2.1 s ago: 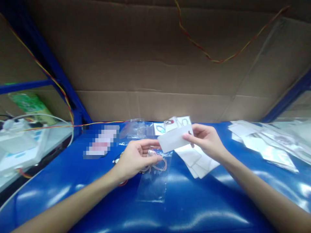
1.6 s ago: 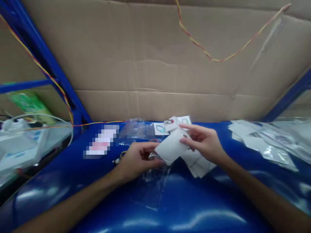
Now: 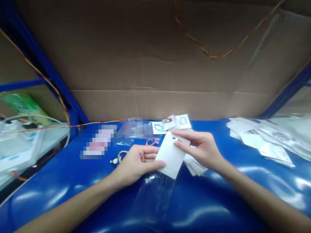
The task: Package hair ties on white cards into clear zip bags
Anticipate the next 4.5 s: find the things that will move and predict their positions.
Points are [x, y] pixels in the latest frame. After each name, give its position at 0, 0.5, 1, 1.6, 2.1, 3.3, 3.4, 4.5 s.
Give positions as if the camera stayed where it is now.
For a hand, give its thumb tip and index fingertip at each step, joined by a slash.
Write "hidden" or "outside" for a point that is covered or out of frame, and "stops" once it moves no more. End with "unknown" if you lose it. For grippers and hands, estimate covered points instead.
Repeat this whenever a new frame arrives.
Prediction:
white card with hang slot: [172, 154] [168, 152] [159, 168] [163, 167] [167, 170] [146, 138] [146, 138] [157, 173]
clear zip bag: [156, 192] [158, 186] [159, 171] [163, 167] [167, 169] [144, 137] [145, 137] [157, 170]
pale green hair tie: hidden hidden hidden hidden hidden [148, 164] [149, 164] [174, 134]
left hand: [168, 165]/[171, 154] [167, 159]/[168, 148] [162, 151]/[163, 138] [161, 155]/[157, 127] [161, 159]/[165, 150] [138, 131]/[135, 128] [137, 130]/[135, 128] [160, 156]/[159, 156]
right hand: [175, 144]/[171, 133] [172, 144]/[172, 134] [168, 162]/[161, 148] [169, 149]/[168, 149] [169, 152]/[166, 151] [158, 177]/[149, 172] [158, 176]/[149, 171] [179, 132]/[179, 131]

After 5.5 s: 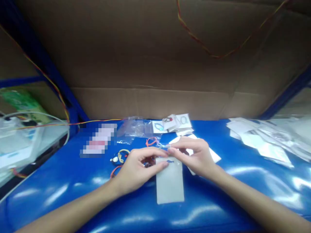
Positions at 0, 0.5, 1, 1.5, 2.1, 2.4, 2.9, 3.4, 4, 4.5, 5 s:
white card with hang slot: [170, 181] [167, 177] [166, 176] [166, 178] [151, 181] [156, 179] [159, 176] [160, 172] [165, 175] [162, 169] [163, 166]
clear zip bag: [170, 178] [167, 175] [166, 174] [166, 176] [151, 179] [157, 177] [160, 174] [161, 170] [165, 174] [163, 166] [163, 163]
pale green hair tie: [165, 146] [165, 145] [166, 146] [166, 150] [162, 155] [162, 155] hidden hidden [159, 174] [159, 172] [162, 170]
left hand: [168, 162]/[170, 159] [165, 160]/[166, 154] [166, 161]/[164, 149] [159, 147]/[156, 136] [157, 145]/[154, 137] [158, 146]/[155, 138] [158, 145]/[155, 137] [154, 143]/[154, 136] [168, 161]/[168, 145] [164, 156]/[159, 142] [162, 149]/[158, 146]
right hand: [170, 151]/[167, 152] [170, 151]/[168, 148] [169, 166]/[165, 134] [169, 160]/[166, 136] [165, 177]/[158, 142] [167, 161]/[160, 152] [169, 161]/[159, 157] [169, 157]/[162, 141] [174, 155]/[172, 159] [170, 149]/[167, 149] [169, 150]/[170, 133]

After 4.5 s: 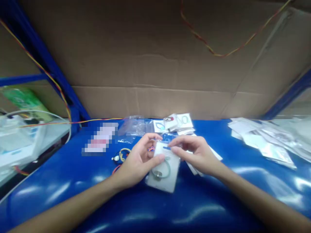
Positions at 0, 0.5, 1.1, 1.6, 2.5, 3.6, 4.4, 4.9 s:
white card with hang slot: [164, 167] [165, 165] [163, 160] [166, 160] [162, 162] [162, 163] [155, 144] [169, 125]
clear zip bag: [165, 164] [165, 161] [163, 157] [166, 159] [162, 160] [162, 162] [155, 142] [169, 125]
pale green hair tie: [161, 170] [163, 168] [161, 163] [164, 162] [160, 164] [160, 166] [155, 147] [167, 127]
left hand: [166, 155]/[161, 140] [164, 148]/[159, 145] [158, 146]/[160, 138] [162, 147]/[162, 141] [162, 145]/[160, 146] [163, 147]/[166, 152] [151, 134]/[150, 132] [155, 142]/[152, 132]
right hand: [172, 148]/[169, 148] [171, 149]/[172, 131] [171, 147]/[168, 138] [171, 146]/[170, 145] [168, 146]/[171, 151] [167, 150]/[170, 156] [166, 152]/[166, 151] [178, 132]/[181, 124]

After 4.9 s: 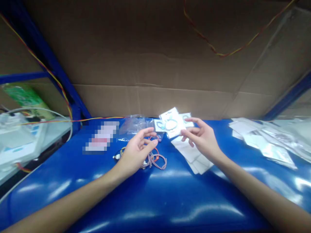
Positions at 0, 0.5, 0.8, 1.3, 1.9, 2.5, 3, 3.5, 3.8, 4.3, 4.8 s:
white card with hang slot: [173, 123] [185, 121] [187, 118] stops
clear zip bag: [173, 122] [185, 121] [187, 118] stops
pale green hair tie: [171, 125] [184, 121] stops
clear zip bag: hidden hidden hidden hidden hidden [138, 126] [143, 125] [139, 115] [144, 112] [170, 152] [168, 166]
left hand: [158, 140]/[155, 130] [163, 159]/[164, 155] [163, 157]/[164, 153] [164, 157]/[161, 137] [162, 154]/[157, 140] [146, 140]/[153, 139] [141, 132]/[147, 129] [132, 121]/[136, 109] [134, 126]/[143, 109] [171, 177]/[179, 152] [167, 153]/[175, 143]
right hand: [181, 130]/[184, 122] [192, 122]/[194, 123] [194, 120]/[194, 123] [165, 168]/[162, 137] [168, 160]/[167, 141] [169, 160]/[167, 141] [166, 166]/[162, 144] [166, 170]/[160, 144] [166, 171]/[159, 145] [184, 128]/[177, 131] [176, 142]/[179, 156]

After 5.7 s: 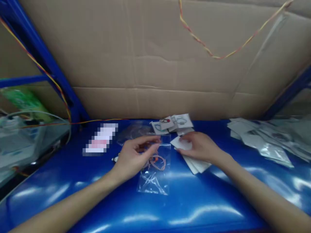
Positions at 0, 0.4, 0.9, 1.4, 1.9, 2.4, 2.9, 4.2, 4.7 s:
clear zip bag: [155, 166] [158, 165] [159, 171] [160, 176] [160, 174] [157, 179] [161, 179] [160, 173] [162, 173]
plain white card: [183, 145] [187, 134] [178, 130] [169, 130] [170, 135] [166, 140] [165, 138] [160, 169] [162, 173]
left hand: [160, 146]/[161, 139] [162, 149]/[161, 143] [163, 153]/[163, 146] [164, 156]/[163, 150] [165, 155]/[163, 147] [165, 157]/[165, 147] [166, 156]/[167, 146] [166, 153]/[163, 144] [166, 152]/[163, 142]
right hand: [178, 150]/[180, 143] [187, 135]/[188, 140] [187, 126]/[187, 126] [178, 135]/[182, 135] [179, 140]/[185, 140] [177, 142]/[178, 133] [176, 139]/[176, 123] [168, 162]/[164, 150] [168, 163]/[163, 154]

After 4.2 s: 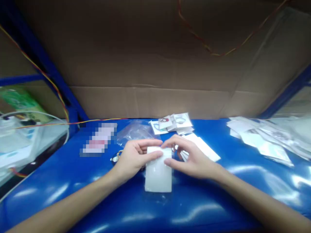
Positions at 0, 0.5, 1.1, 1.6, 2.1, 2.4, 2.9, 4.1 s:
clear zip bag: [158, 173] [160, 173] [165, 166] [161, 159] [147, 134] [147, 135] [152, 149] [146, 171]
plain white card: [158, 170] [160, 174] [165, 167] [161, 161] [148, 138] [148, 139] [153, 151] [145, 172]
pink hair tie: [156, 164] [156, 164] [156, 164] [156, 164] [156, 164] [157, 164] [169, 134] [167, 145]
left hand: [165, 153]/[162, 143] [165, 152]/[162, 142] [163, 151]/[163, 132] [160, 146]/[160, 138] [140, 130]/[138, 124] [140, 130]/[138, 124] [144, 133]/[144, 130] [165, 167]/[159, 153]
right hand: [167, 162]/[162, 150] [166, 164]/[161, 154] [168, 150]/[166, 148] [169, 147]/[167, 140] [165, 156]/[166, 156] [162, 172]/[162, 172] [175, 136]/[173, 140] [175, 141]/[171, 143]

